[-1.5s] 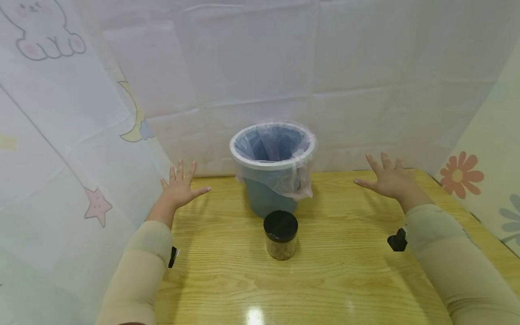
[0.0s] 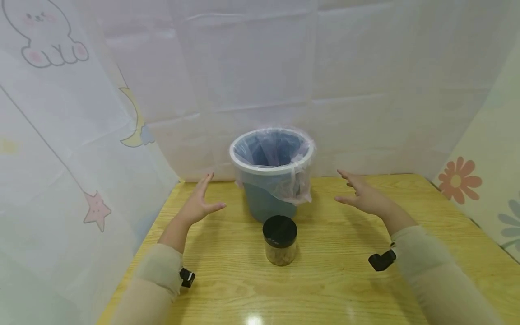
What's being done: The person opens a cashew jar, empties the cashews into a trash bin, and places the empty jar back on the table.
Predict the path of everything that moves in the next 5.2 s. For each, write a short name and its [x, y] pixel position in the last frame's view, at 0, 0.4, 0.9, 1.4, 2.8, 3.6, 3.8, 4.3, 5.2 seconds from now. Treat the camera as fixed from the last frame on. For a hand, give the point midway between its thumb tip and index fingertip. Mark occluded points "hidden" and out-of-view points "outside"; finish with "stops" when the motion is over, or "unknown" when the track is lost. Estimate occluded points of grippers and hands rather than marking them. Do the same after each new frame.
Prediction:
left hand: [224, 188] [235, 196] [248, 207] [256, 214] [275, 229] [279, 237] [279, 237] [279, 234] [283, 229]
right hand: [343, 183] [331, 195] [318, 213] [309, 220] [297, 230] [293, 237] [292, 236] [293, 232] [295, 226]

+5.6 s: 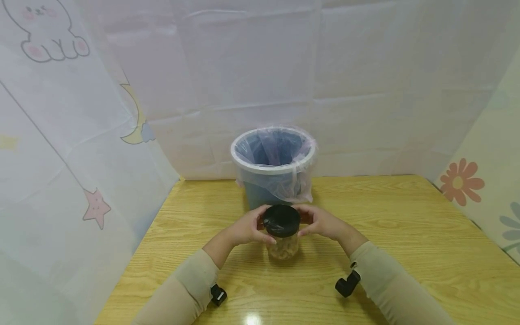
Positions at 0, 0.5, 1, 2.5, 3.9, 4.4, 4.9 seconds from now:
clear plastic cashew jar: [283, 241] [282, 236] [283, 230] [288, 229] [289, 226] [291, 226] [295, 225]
black round jar lid: [281, 219] [281, 214] [281, 208] [285, 207] [284, 205] [285, 206] [288, 205]
left hand: [283, 227] [283, 223] [283, 218] [287, 215] [287, 212] [288, 213] [283, 209]

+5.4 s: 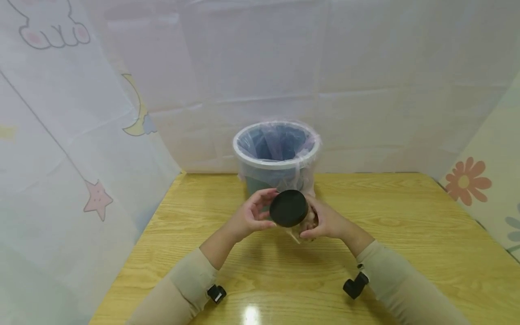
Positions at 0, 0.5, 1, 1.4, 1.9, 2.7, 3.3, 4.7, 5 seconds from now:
left hand: [281, 207] [284, 211] [285, 210] [285, 209] [286, 208] [284, 211] [288, 208] [291, 214] [291, 213]

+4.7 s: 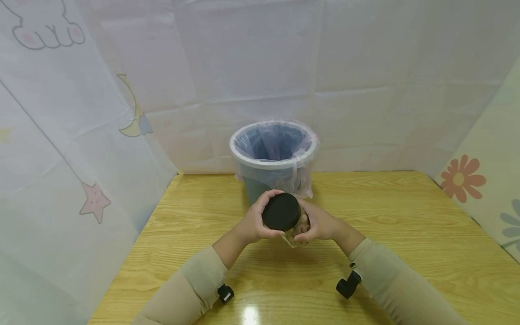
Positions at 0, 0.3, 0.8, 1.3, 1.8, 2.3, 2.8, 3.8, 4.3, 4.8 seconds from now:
clear plastic cashew jar: [293, 226] [293, 225] [292, 225] [291, 221] [290, 219] [289, 216] [295, 221] [300, 223] [297, 215] [296, 218]
left hand: [289, 214] [289, 213] [287, 212] [288, 208] [285, 209] [283, 207] [281, 212] [288, 217] [285, 206] [280, 207]

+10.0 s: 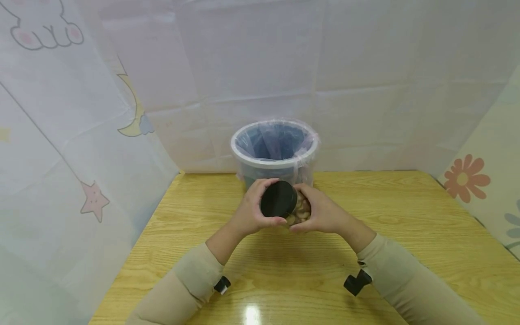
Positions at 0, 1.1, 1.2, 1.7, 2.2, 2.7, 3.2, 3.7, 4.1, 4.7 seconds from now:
clear plastic cashew jar: [296, 211] [298, 220] [298, 221] [299, 224] [299, 224] [298, 218] [297, 214] [296, 212] [297, 212] [299, 219]
black round jar lid: [279, 200] [282, 211] [282, 212] [282, 215] [281, 215] [281, 208] [280, 201] [280, 199] [281, 198] [283, 206]
left hand: [288, 200] [282, 208] [282, 208] [283, 211] [288, 215] [290, 209] [291, 202] [288, 199] [282, 198] [282, 204]
right hand: [293, 211] [298, 219] [298, 221] [298, 222] [297, 221] [297, 217] [296, 213] [295, 211] [297, 209] [299, 215]

